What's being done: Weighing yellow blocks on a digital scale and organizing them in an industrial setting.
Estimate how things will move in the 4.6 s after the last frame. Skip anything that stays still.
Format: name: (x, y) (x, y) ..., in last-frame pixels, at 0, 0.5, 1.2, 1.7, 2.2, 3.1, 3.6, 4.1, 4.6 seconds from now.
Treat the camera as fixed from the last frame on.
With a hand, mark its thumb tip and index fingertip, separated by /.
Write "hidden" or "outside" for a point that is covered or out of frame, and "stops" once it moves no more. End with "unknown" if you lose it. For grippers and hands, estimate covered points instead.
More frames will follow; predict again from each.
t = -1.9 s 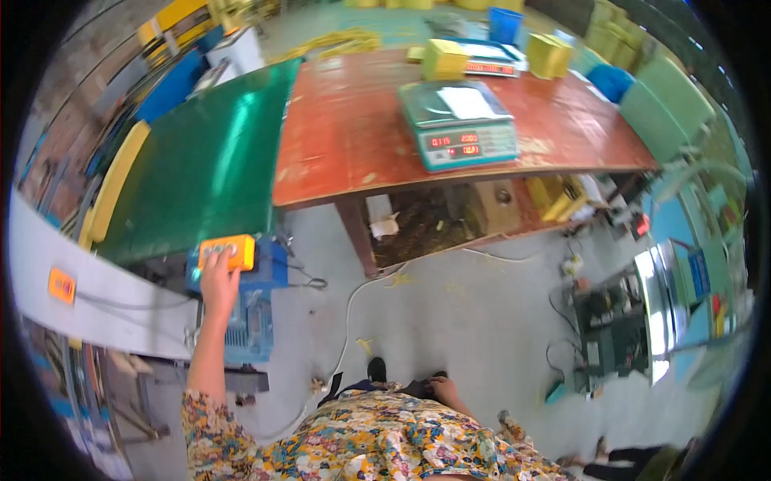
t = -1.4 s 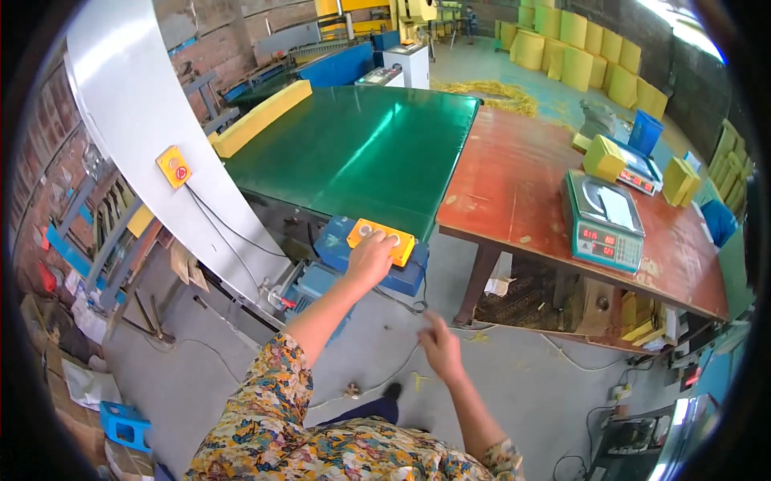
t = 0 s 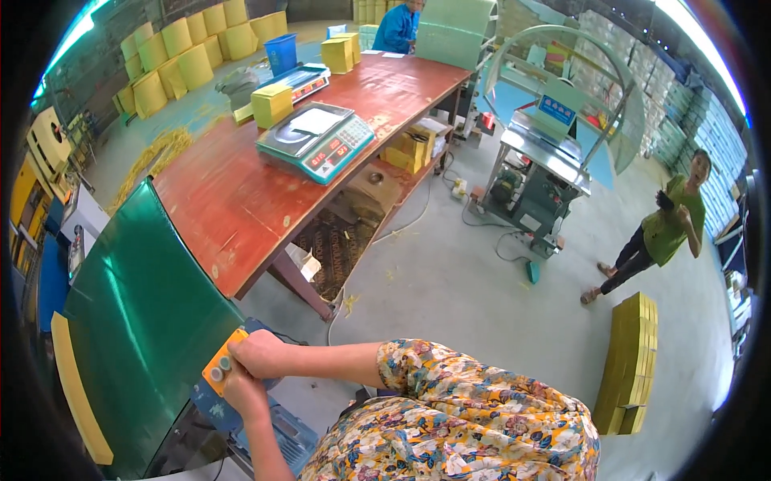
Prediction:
right hand: (244, 364)/(245, 355) (243, 366)/(242, 357) (254, 353)/(248, 343) stops

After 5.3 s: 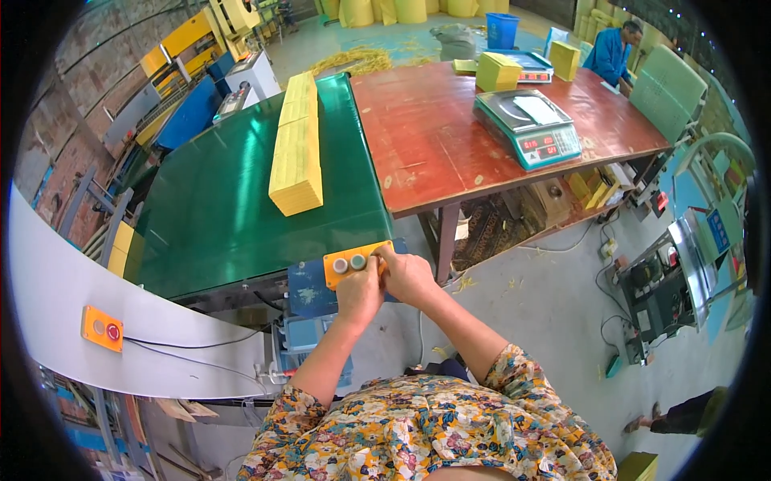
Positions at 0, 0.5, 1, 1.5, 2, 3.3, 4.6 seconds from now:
stack of white paper: (537, 109) (537, 109) (537, 109) (537, 109) (537, 109) (532, 119) (605, 133)
left hand: (378, 275)/(376, 262) (379, 277)/(376, 259) (375, 277)/(372, 261) (372, 280)/(369, 264) (363, 281)/(356, 263) (523, 107)/(513, 99) (592, 132)/(590, 127)
right hand: (384, 270)/(383, 256) (385, 271)/(382, 257) (381, 273)/(379, 259) (379, 277)/(376, 259) (368, 282)/(369, 266) (560, 168)/(556, 163) (608, 144)/(606, 135)

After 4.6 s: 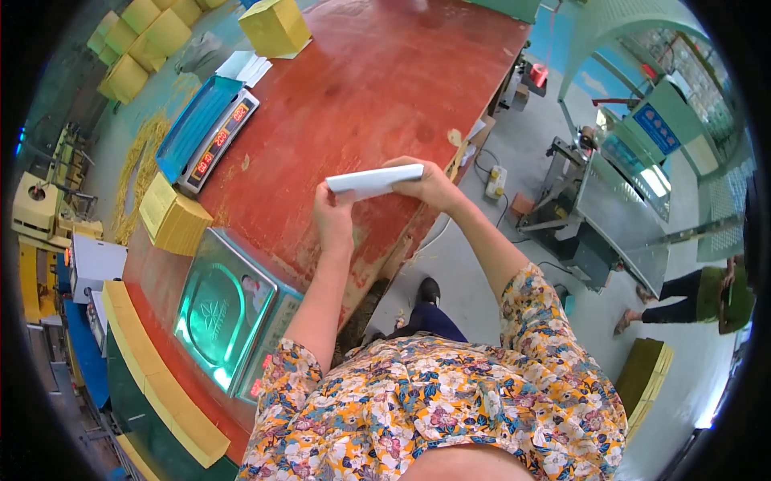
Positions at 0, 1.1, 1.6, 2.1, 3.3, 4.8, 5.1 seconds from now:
stack of white paper: (373, 182) (404, 179) (487, 229) (486, 144) hidden hidden hidden
yellow paper block: (202, 443) (202, 443) (202, 443) (202, 443) (202, 443) (237, 421) (246, 427)
left hand: (350, 187)/(343, 176) (373, 189)/(373, 174) (458, 207)/(463, 196) (426, 208)/(417, 167) (375, 363)/(347, 352) (231, 434)/(219, 421) (236, 435)/(205, 426)
right hand: (394, 188)/(383, 169) (422, 192)/(419, 180) (500, 249)/(493, 243) (491, 154)/(491, 154) (402, 325)/(400, 328) (248, 431)/(234, 416) (306, 412)/(302, 406)

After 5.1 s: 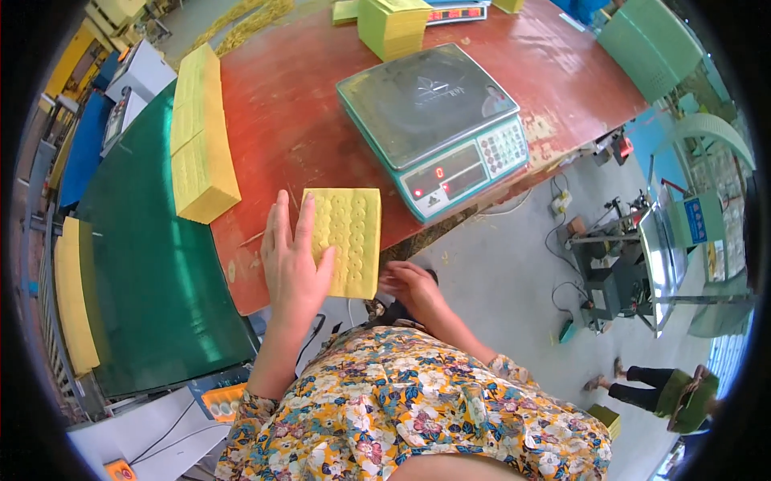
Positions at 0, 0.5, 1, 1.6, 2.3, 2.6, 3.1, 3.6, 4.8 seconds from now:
yellow paper block: (341, 242) (315, 170) (438, 67) (440, 63) (435, 75) stops
yellow paper block: (205, 189) (205, 189) (205, 189) (205, 189) (280, 190) (331, 226) (314, 272) (316, 275) (419, 28)
left hand: (324, 244)/(303, 200) (269, 223)/(277, 204) (403, 104)/(412, 103) (448, 115)/(433, 78) (256, 189)/(257, 169) (266, 187)/(240, 167) (297, 290)/(300, 275) (299, 302)/(303, 283) outside/(398, 13)
right hand: (403, 268)/(395, 262) (377, 208)/(367, 182) (460, 59)/(449, 41) (437, 48)/(427, 30) (245, 163)/(236, 145) (324, 211)/(326, 179) (331, 261)/(329, 209) (367, 265)/(376, 244) (471, 35)/(452, 35)

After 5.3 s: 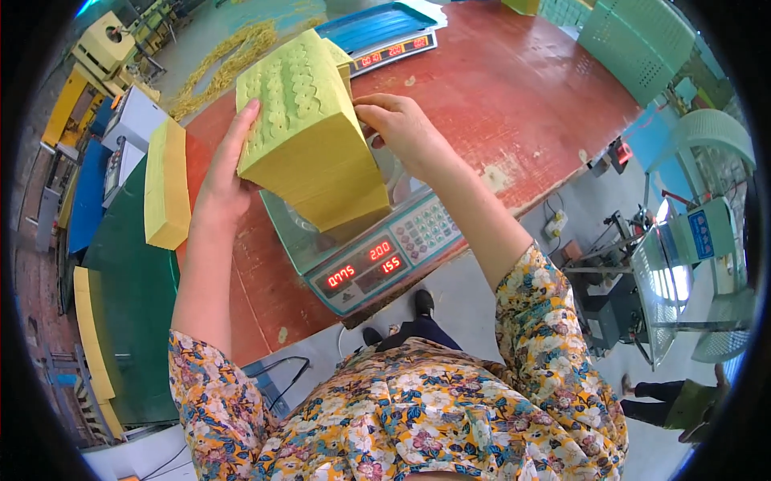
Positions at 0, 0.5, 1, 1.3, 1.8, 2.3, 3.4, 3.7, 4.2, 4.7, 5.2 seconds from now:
yellow paper block: (341, 204) (341, 204) (337, 178) (343, 182) stops
embossed yellow paper sheet: hidden hidden hidden hidden hidden hidden (319, 56) (319, 56) outside (178, 20) (120, 63)
left hand: (252, 108)/(277, 106) (231, 140)/(258, 129) (277, 148)/(279, 137) (256, 201)/(263, 181) (279, 286)/(283, 259) (289, 290)/(294, 263) (216, 247)/(213, 232) (216, 262)/(211, 246) (161, 214)/(157, 191) (149, 53)/(183, 25) (128, 65)/(153, 46)
right hand: (359, 109)/(347, 110) (379, 116)/(370, 109) (358, 107)/(339, 102) (402, 164)/(387, 151) (460, 264)/(442, 245) (464, 276)/(447, 260) (366, 62)/(362, 70) (341, 61)/(341, 64) outside outside (272, 20)/(279, 4)

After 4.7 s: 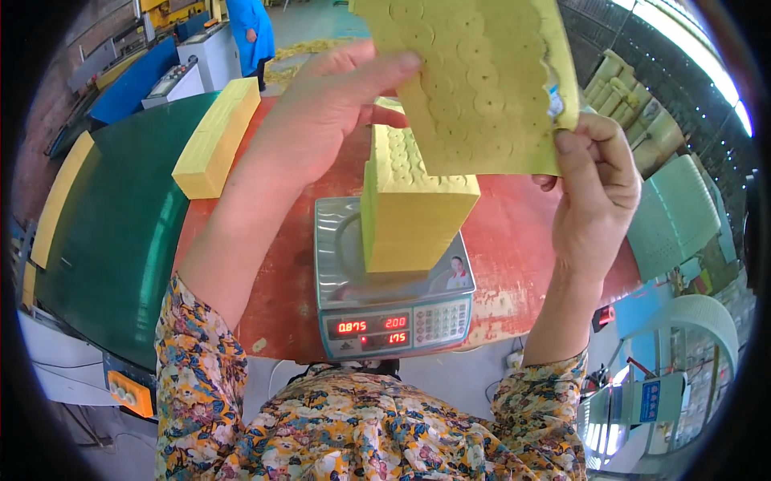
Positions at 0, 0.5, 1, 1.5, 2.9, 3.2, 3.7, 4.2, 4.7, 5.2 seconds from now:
embossed yellow paper sheet: (476, 78) (399, 40) (422, 127) (421, 143) (422, 149) stops
left hand: (405, 55)/(415, 47) (377, 40)/(393, 43) (323, 93)/(343, 75) (379, 137)/(377, 130) (382, 147)/(386, 143) (365, 150)/(372, 141) (323, 217)/(338, 204) (325, 218)/(338, 203) (326, 179)/(336, 166) (279, 206)/(291, 192)
right hand: (567, 135)/(567, 125) (503, 133)/(490, 105) (476, 90)/(460, 74) (423, 100)/(412, 94) (425, 103)/(423, 92) (490, 119)/(485, 106) (534, 301)/(532, 285) unknown

